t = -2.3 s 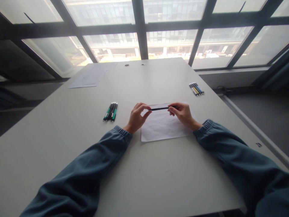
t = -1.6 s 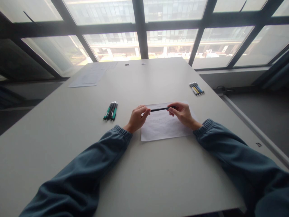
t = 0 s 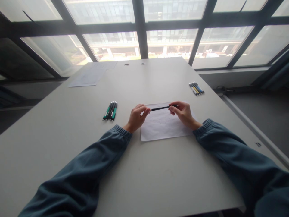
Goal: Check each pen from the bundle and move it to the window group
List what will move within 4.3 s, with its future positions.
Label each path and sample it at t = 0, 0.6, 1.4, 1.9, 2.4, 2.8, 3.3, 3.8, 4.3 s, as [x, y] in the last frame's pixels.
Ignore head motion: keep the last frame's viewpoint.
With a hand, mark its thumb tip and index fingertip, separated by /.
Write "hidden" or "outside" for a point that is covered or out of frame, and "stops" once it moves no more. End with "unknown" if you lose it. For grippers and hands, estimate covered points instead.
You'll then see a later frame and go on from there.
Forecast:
black pen barrel: [163, 108] [164, 107] [164, 109] [173, 104] [167, 106] [164, 111] stops
thin ink refill: hidden hidden hidden [153, 111] [156, 117] stops
left hand: [150, 109]/[149, 115] [151, 110]/[154, 107] [154, 113]/[153, 113] [152, 112]/[152, 113] [156, 118]/[155, 118] [153, 112]/[155, 111] [152, 112]/[152, 113] [148, 106]/[150, 109] [147, 110]/[148, 111]
right hand: [169, 107]/[169, 106] [170, 106]/[169, 106] [170, 106]/[170, 107] [182, 103]/[179, 102] [174, 105]/[171, 104] [169, 110]/[167, 109] [169, 109]/[167, 111] [174, 104]/[171, 105] [174, 104]/[171, 106]

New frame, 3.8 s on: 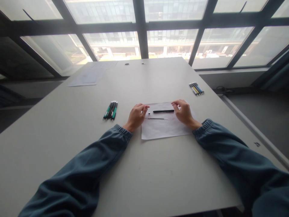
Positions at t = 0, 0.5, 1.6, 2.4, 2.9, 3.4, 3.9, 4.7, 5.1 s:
thin ink refill: [156, 119] [156, 119] [159, 112] [160, 112] [159, 112] [158, 113] [159, 111] [162, 105] [161, 106]
left hand: [148, 106]/[150, 109] [147, 110]/[148, 111] [149, 113]/[148, 114] [150, 113]/[149, 110] [152, 115]/[151, 111] [154, 115]/[153, 111] [154, 114]/[153, 104] [151, 112]/[152, 110] [152, 109]/[149, 108]
right hand: [174, 104]/[171, 105] [174, 104]/[171, 106] [166, 113]/[166, 116] [167, 111]/[167, 113] [166, 112]/[166, 115] [164, 113]/[164, 116] [166, 110]/[165, 113] [168, 107]/[168, 109] [168, 108]/[168, 110]

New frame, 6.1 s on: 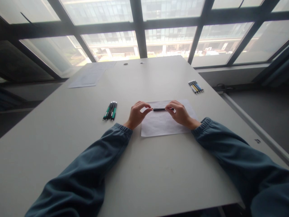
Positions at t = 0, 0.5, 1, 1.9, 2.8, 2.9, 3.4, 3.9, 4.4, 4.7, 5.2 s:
black pen barrel: [163, 110] [163, 110] [163, 110] [163, 110] [172, 100] [172, 100] [172, 99] [171, 101] [164, 106] stops
thin ink refill: [159, 108] [159, 108] [159, 108] [156, 104] [153, 100] [153, 100] [153, 101] [153, 102] [153, 106] hidden hidden
left hand: [153, 109]/[150, 109] [154, 110]/[151, 109] [154, 110]/[155, 108] [150, 106]/[150, 107] [147, 103]/[147, 104] [147, 103]/[147, 104] [147, 104]/[147, 104] [147, 104]/[147, 104] [151, 106]/[151, 107] [151, 108]/[152, 108] [153, 109]/[153, 106]
right hand: [167, 108]/[166, 111] [166, 109]/[166, 111] [166, 109]/[166, 112] [166, 111]/[165, 110] [175, 102]/[174, 101] [175, 102]/[174, 101] [175, 102]/[175, 101] [174, 103]/[173, 102] [167, 107]/[167, 107] stops

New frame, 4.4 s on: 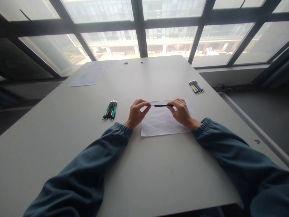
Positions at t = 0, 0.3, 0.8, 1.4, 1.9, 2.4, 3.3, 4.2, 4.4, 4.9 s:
left hand: [151, 106]/[151, 106] [151, 107]/[152, 108] [153, 108]/[153, 106] [153, 109]/[153, 107] [153, 109]/[153, 107] [154, 109]/[153, 108] [153, 110]/[154, 108] [150, 106]/[150, 113] [151, 106]/[148, 115] [154, 108]/[151, 112]

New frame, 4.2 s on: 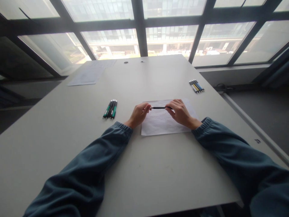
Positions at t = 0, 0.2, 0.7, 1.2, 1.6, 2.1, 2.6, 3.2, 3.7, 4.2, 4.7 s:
left hand: [151, 105]/[150, 112] [151, 105]/[149, 114] [154, 107]/[152, 111] [154, 109]/[153, 108] [153, 107]/[153, 103] [153, 106]/[150, 114] [155, 108]/[153, 109] [155, 111]/[154, 104] [152, 105]/[151, 113] [154, 107]/[152, 110] [154, 109]/[154, 106]

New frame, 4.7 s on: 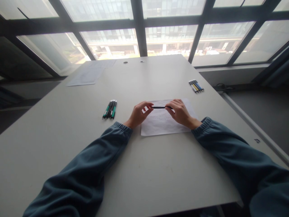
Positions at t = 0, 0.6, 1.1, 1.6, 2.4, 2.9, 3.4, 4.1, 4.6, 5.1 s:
black pen barrel: [163, 107] [163, 108] [163, 108] [159, 101] [158, 102] [188, 87] [188, 91] [191, 87] stops
left hand: [154, 109]/[153, 106] [153, 107]/[153, 113] [155, 110]/[154, 113] [148, 102]/[147, 101] [146, 101]/[146, 100] [143, 99]/[145, 99] [145, 101]/[147, 101] [148, 104]/[150, 104] stops
right hand: [166, 108]/[165, 109] [165, 109]/[165, 110] [166, 108]/[163, 109] [171, 103]/[168, 103] [170, 104]/[169, 105] [196, 93]/[195, 94] [194, 97]/[194, 98] [195, 94]/[194, 95] stops

